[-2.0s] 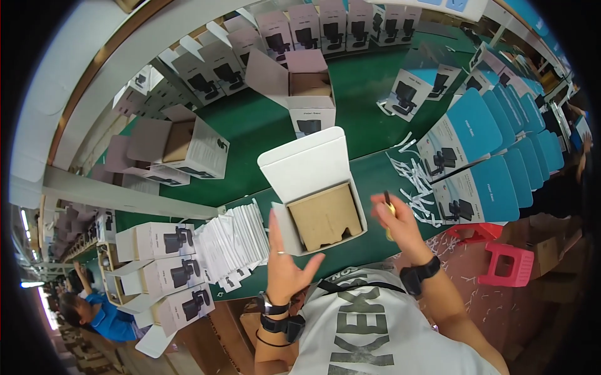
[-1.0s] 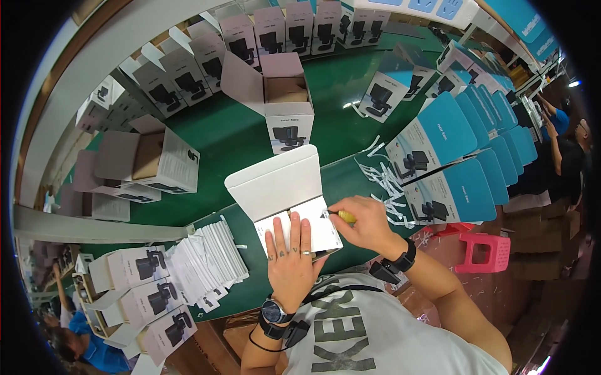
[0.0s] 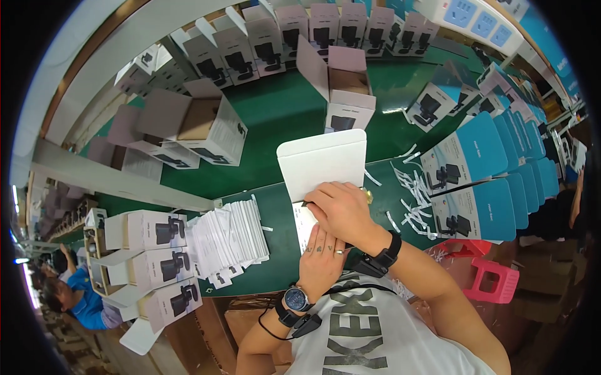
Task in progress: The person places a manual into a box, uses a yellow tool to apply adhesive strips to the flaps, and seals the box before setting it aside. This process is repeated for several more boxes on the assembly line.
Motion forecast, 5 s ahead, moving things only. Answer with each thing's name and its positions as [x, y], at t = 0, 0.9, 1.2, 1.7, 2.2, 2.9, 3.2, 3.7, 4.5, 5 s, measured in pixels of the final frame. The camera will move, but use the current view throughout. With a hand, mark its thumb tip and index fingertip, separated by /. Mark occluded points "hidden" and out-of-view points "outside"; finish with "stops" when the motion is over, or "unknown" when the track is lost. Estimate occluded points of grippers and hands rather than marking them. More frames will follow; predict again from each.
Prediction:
teal and white product box: [327, 204] [327, 206] [334, 223] [328, 232] [316, 239] [313, 236] [313, 233] [305, 226] [297, 226] [297, 231]
yellow tool: [367, 196] [387, 201] [389, 237] [367, 219] [340, 197] [391, 209] [409, 214] hidden hidden hidden
left hand: [345, 250]/[341, 230] [338, 250]/[339, 218] [331, 259]/[321, 226] [313, 257]/[304, 238] [312, 258]/[312, 245] [308, 259]/[306, 242] [299, 256]/[289, 234] [297, 260]/[288, 245] [326, 258]/[325, 221] [304, 261]/[305, 224]
right hand: [311, 208]/[309, 202] [366, 171]/[365, 158] [365, 250]/[361, 227] [366, 258]/[359, 242] [291, 249]/[289, 242] [309, 257]/[298, 255] [393, 225]/[392, 211] [336, 251]/[336, 238] [333, 258]/[326, 250] [321, 258]/[319, 249]

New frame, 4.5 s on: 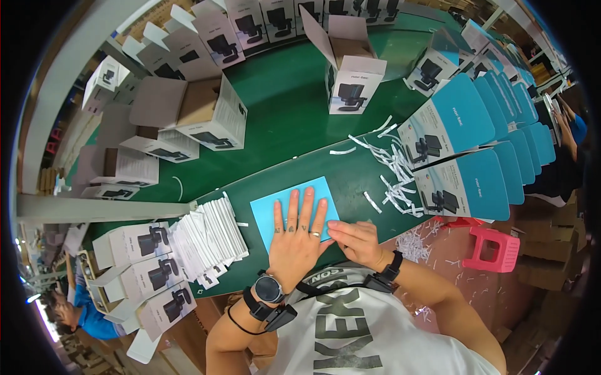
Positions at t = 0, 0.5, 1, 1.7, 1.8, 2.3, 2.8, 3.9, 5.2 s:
teal and white product box: [295, 212] [296, 217] [298, 173] [305, 60] stops
teal and white product box: [457, 187] [457, 187] [457, 187] [457, 187] [457, 187] [332, 192] [332, 200] [314, 201] [318, 203]
yellow tool: hidden hidden [361, 209] [366, 232] [367, 229] hidden hidden hidden [383, 189]
left hand: [329, 242]/[325, 201] [307, 248]/[303, 208] [290, 194]/[279, 154] [368, 72]/[372, 64] [359, 75]/[364, 69] [264, 221]/[270, 201] [178, 262]/[167, 257] [345, 249]/[340, 209] [350, 252]/[346, 213]
right hand: [336, 241]/[329, 232] [325, 242]/[322, 233] [349, 189]/[344, 181] [359, 210]/[350, 209] [360, 204]/[351, 202] [360, 209]/[370, 187] [361, 223]/[371, 196] [362, 201]/[365, 193] [366, 193]/[371, 191]

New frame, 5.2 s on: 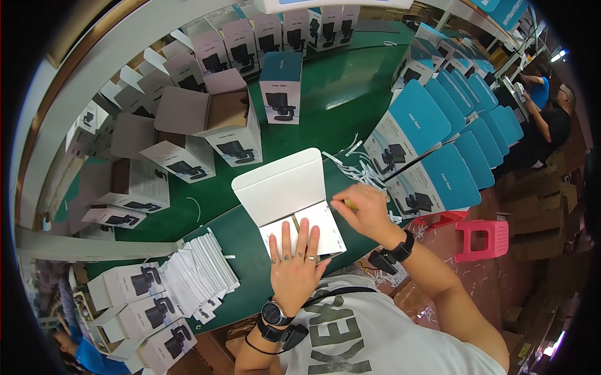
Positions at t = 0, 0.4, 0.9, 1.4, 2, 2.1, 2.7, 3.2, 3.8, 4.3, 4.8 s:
teal and white product box: [296, 220] [297, 220] [298, 220] [303, 214] [296, 218] [296, 217] [305, 232] [298, 253] [296, 252] [294, 255] [278, 248]
yellow tool: [349, 203] [349, 219] [339, 213] [327, 207] [369, 180] [370, 189] [371, 250] [300, 227] [289, 234] [413, 224] [339, 274]
right hand: [334, 208]/[338, 207] [336, 225]/[341, 218] [359, 212]/[358, 197] [279, 236]/[276, 229] [351, 188]/[353, 165] [333, 176]/[331, 160] [348, 259]/[342, 238] [270, 280]/[266, 275] [273, 288]/[263, 284] [391, 225]/[390, 205] [318, 271]/[315, 256]

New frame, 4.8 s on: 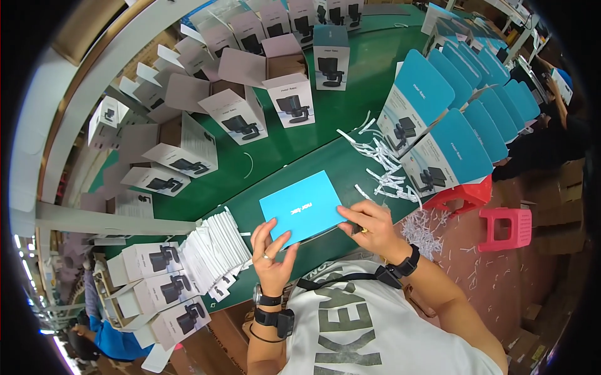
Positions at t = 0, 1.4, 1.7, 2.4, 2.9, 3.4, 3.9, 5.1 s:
teal and white product box: [302, 208] [360, 63] [369, 73] stops
teal and white product box: [443, 155] [443, 155] [443, 155] [310, 187] [290, 201] [290, 201] [290, 201] [293, 195]
yellow tool: [362, 229] [417, 212] [410, 218] [391, 233] [376, 244] [377, 244] [374, 217] [345, 181]
white manual: hidden hidden hidden hidden [199, 269] [217, 229] [247, 220] hidden
left hand: [293, 245]/[289, 234] [371, 81]/[349, 60] [343, 74]/[339, 65] [205, 256]/[192, 249] [188, 282]/[187, 282] [215, 243]/[205, 237] [262, 238]/[245, 221] [326, 240]/[308, 200]
right hand: [342, 228]/[339, 209] [406, 207]/[404, 204] [399, 228]/[398, 224] [344, 200]/[349, 180] [368, 227]/[363, 228] [369, 227]/[362, 230] [362, 207]/[356, 207] [327, 184]/[332, 173]

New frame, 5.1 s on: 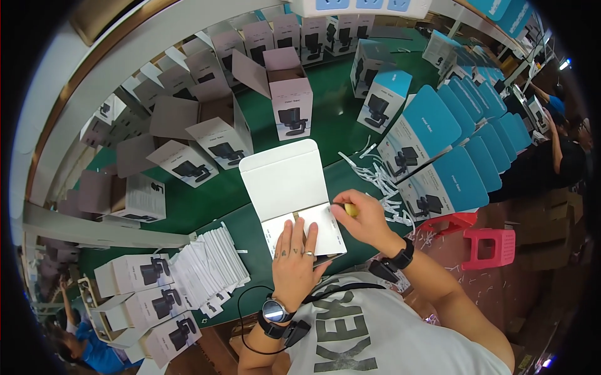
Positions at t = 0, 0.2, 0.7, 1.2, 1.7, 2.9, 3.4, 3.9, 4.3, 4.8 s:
teal and white product box: [297, 217] [297, 220] [297, 220] [299, 220] hidden [304, 218] [301, 217] [290, 223] [285, 249] [279, 249]
yellow tool: [349, 209] [345, 221] [350, 206] [356, 212] [355, 203] hidden [321, 212] [369, 197] [340, 252] [318, 237]
right hand: [332, 211]/[338, 201] [322, 221]/[332, 209] [339, 207]/[340, 200] [340, 214]/[343, 211] [340, 210]/[343, 206] [361, 225]/[360, 214] [277, 236]/[274, 231] [348, 197]/[345, 174] [316, 266]/[311, 242] [277, 279]/[267, 269]

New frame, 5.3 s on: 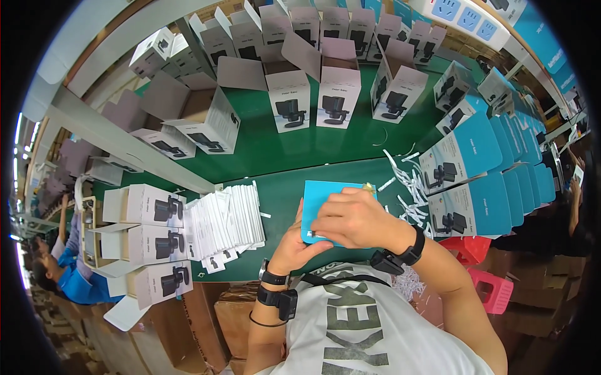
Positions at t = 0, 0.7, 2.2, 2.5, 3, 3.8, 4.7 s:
teal and white product box: [338, 212] [335, 215] [349, 205] [350, 206] [377, 170] [476, 113] [468, 106]
yellow tool: [370, 189] [366, 187] hidden hidden [406, 228] hidden [410, 222]
left hand: [330, 246]/[329, 234] [327, 248]/[326, 231] [360, 243]/[360, 207] [344, 238]/[350, 195] [364, 195]/[366, 154] [467, 125]/[471, 108] [407, 98]/[405, 97]
right hand: [322, 234]/[319, 228] [318, 235]/[317, 229] [367, 241]/[367, 225] [365, 238]/[364, 227] [394, 225]/[393, 220] [401, 273]/[403, 270] [402, 215]/[399, 215]

